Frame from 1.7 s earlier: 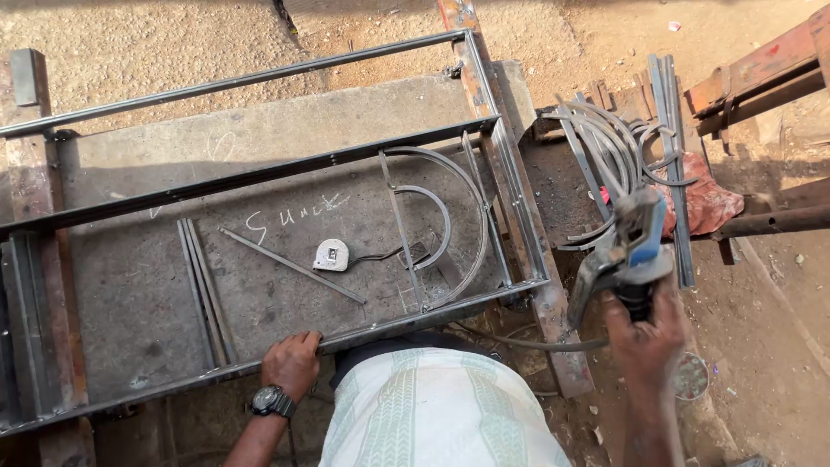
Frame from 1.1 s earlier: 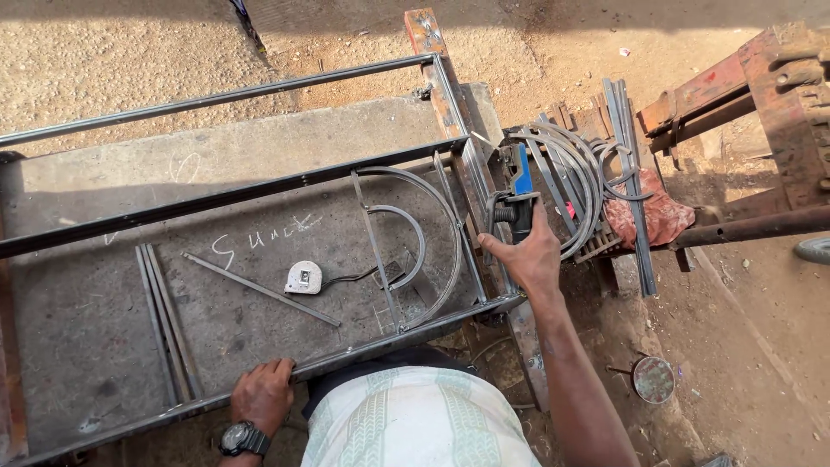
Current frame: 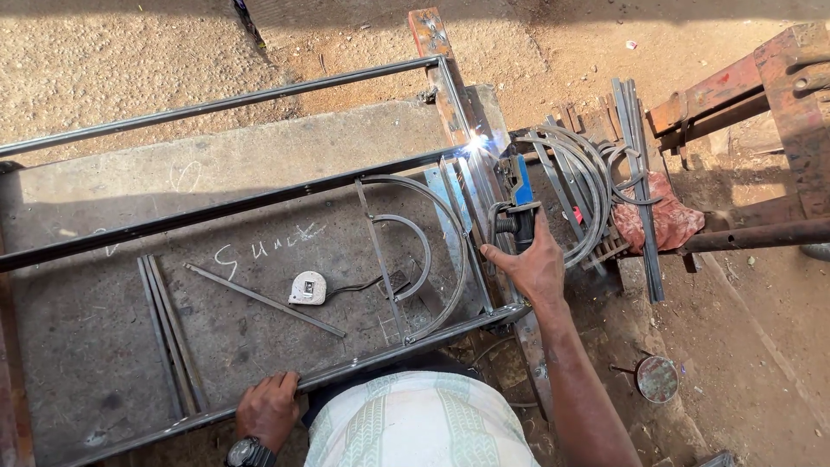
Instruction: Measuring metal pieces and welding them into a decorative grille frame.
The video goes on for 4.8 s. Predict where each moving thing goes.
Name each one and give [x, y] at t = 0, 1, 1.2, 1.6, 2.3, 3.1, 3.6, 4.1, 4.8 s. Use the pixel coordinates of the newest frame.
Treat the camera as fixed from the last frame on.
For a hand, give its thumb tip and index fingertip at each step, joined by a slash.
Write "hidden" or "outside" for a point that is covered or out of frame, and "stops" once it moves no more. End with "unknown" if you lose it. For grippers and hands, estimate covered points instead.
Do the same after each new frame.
blue and black welding electrode holder: [519, 204] [520, 202] [522, 203] [557, 229] [563, 403] [559, 399] stops
right hand: [484, 249]/[539, 208] [485, 248]/[536, 208] [487, 249]/[540, 208] [511, 270]/[545, 244] [513, 444]/[574, 404] [508, 438]/[575, 402] [506, 435]/[581, 404] stops

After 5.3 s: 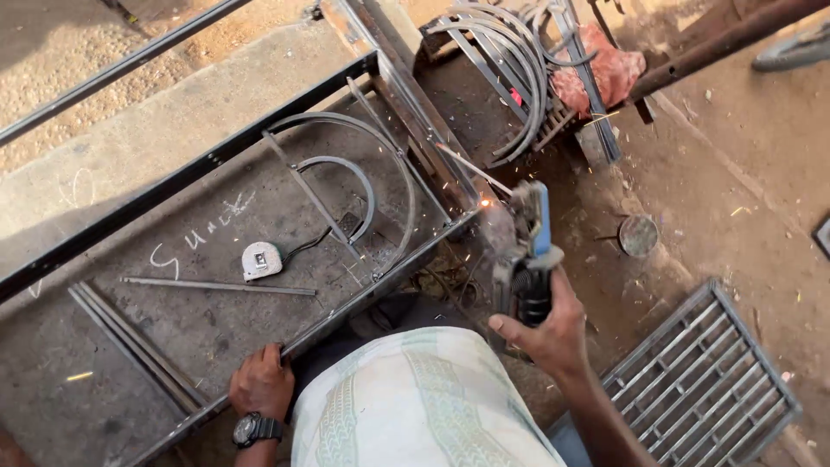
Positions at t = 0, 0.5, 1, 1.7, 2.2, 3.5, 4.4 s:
blue and black welding electrode holder: [532, 253] outside outside outside outside outside outside
left hand: [280, 364]/[276, 355] [282, 363]/[268, 350] [232, 433]/[232, 431] [226, 444]/[225, 446] [229, 434]/[231, 432] [224, 421]/[223, 424] [200, 457]/[171, 442]
right hand: [492, 319]/[526, 271] outside [1, 424]/outside [45, 401]/outside [46, 399]/outside outside outside

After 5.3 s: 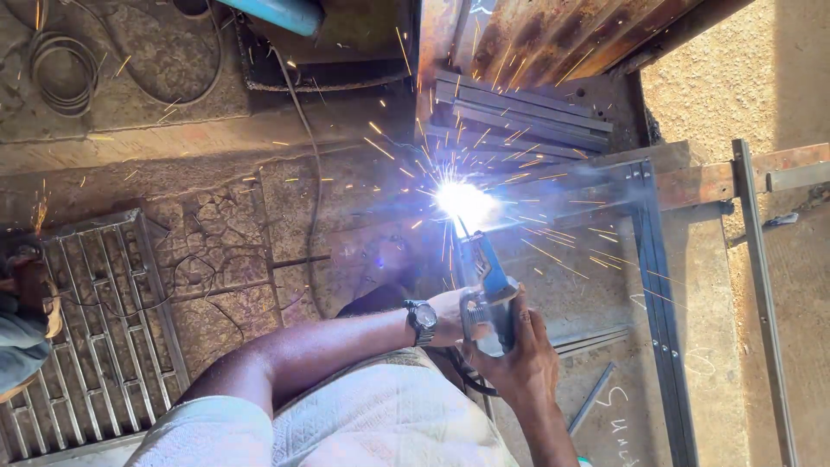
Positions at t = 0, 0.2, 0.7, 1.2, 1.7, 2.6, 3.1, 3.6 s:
blue and black welding electrode holder: [493, 285] [492, 284] [495, 284] [500, 282] [499, 284] outside outside outside
left hand: [491, 328]/[510, 312] [490, 328]/[514, 300] [493, 331]/[512, 309] [482, 327]/[491, 288] [487, 327]/[491, 319] [480, 306]/[479, 308] [442, 230]/[466, 225] [478, 328]/[509, 304]
right hand: [463, 348]/[525, 286] [463, 345]/[523, 286] [464, 345]/[526, 284] [465, 338]/[517, 294] [461, 340]/[522, 288] outside outside outside

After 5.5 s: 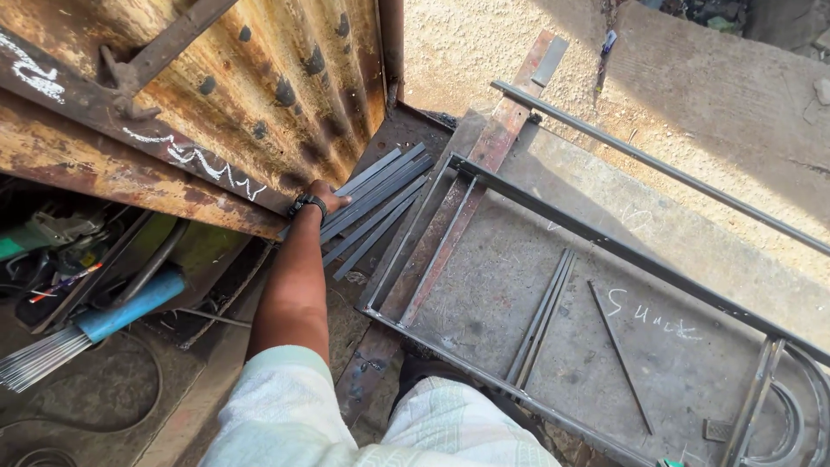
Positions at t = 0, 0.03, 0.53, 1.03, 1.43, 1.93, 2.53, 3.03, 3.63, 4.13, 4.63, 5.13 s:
white and green tape measure: hidden hidden outside [650, 457] outside outside outside outside outside outside outside outside
flat steel bar: [357, 182] [356, 182] [346, 205] [459, 273] [473, 270] [727, 376] [788, 457] [780, 449] [764, 439] [770, 440] stops
flat steel bar: [375, 180] [375, 180] [339, 212] [467, 283] [475, 256] [438, 225] stops
left hand: [352, 201]/[332, 191] [352, 201]/[332, 192] [356, 218]/[344, 224] [457, 293]/[444, 285] [479, 289]/[468, 289] [730, 411]/[715, 407] outside/[787, 435] [786, 463]/[781, 418] [795, 400]/[780, 390] [797, 401]/[784, 394] stops

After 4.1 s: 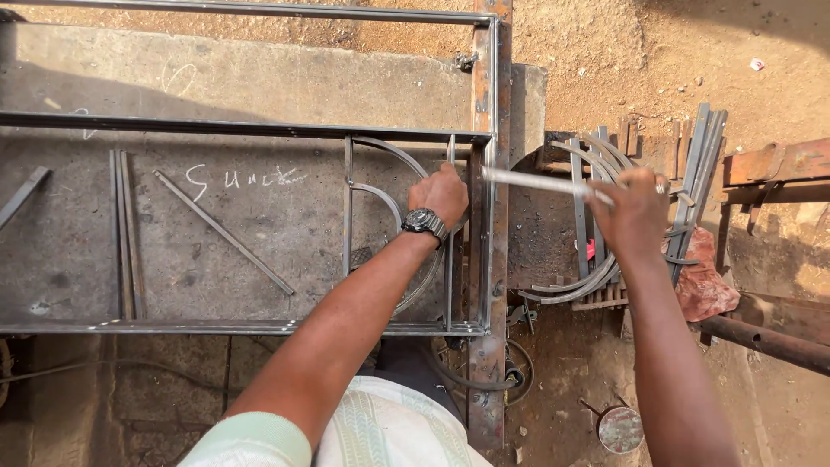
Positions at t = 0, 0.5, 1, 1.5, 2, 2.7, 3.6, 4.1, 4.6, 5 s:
blue and black welding electrode holder: [523, 315] [523, 315] [523, 315] [523, 315] [523, 315] [523, 315] [523, 315] [523, 315] [533, 368] [587, 406]
white and green tape measure: [607, 196] [581, 149] [580, 151] [582, 156] [591, 305] [576, 321] [549, 258] [528, 225] stops
left hand: [454, 181]/[448, 181] [455, 181]/[449, 184] [459, 181]/[449, 180] [459, 184]/[445, 162] [457, 182]/[442, 157] [457, 181]/[441, 155] [456, 181]/[444, 162] [453, 190]/[441, 175] [453, 179]/[440, 173] [453, 174]/[441, 164]
right hand: [588, 201]/[595, 190] [564, 155]/[563, 145] [565, 155]/[563, 148] [564, 156]/[566, 151] [577, 312]/[571, 301] [564, 331]/[557, 317] [545, 248]/[554, 236] [528, 347]/[533, 361] [525, 354]/[530, 352] [555, 403]/[585, 375]

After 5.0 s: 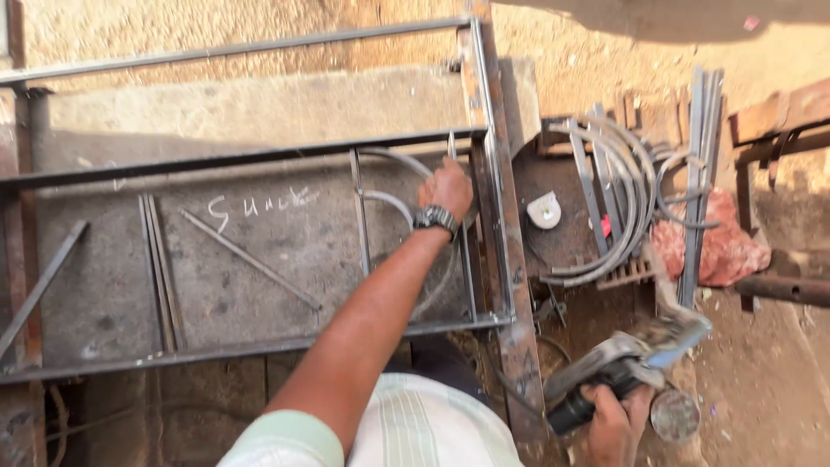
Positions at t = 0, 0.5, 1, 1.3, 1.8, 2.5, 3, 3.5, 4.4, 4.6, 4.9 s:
blue and black welding electrode holder: [629, 370] [515, 205] [487, 196] [485, 196] [482, 195] [485, 197] [527, 211] [560, 361] [459, 414] [456, 409] [449, 401]
flat steel bar: [463, 228] [461, 232] [462, 228] [462, 226] [461, 228] [461, 228] [461, 231] [455, 219] [455, 214] stops
left hand: [462, 175]/[449, 167] [456, 179]/[444, 161] [457, 179]/[445, 161] [458, 178]/[444, 159] [466, 187]/[460, 190] [463, 180]/[446, 163] [457, 180]/[447, 165] [456, 170]/[445, 159] [459, 267]/[462, 273] stops
right hand: [596, 383]/[623, 352] [484, 251]/[520, 226] [456, 243]/[501, 201] [455, 242]/[498, 204] [454, 241]/[496, 199] [456, 242]/[499, 201] [483, 252]/[525, 223] [510, 375]/[544, 359] [408, 416]/[463, 410] [407, 412]/[462, 408] [401, 404]/[467, 401]

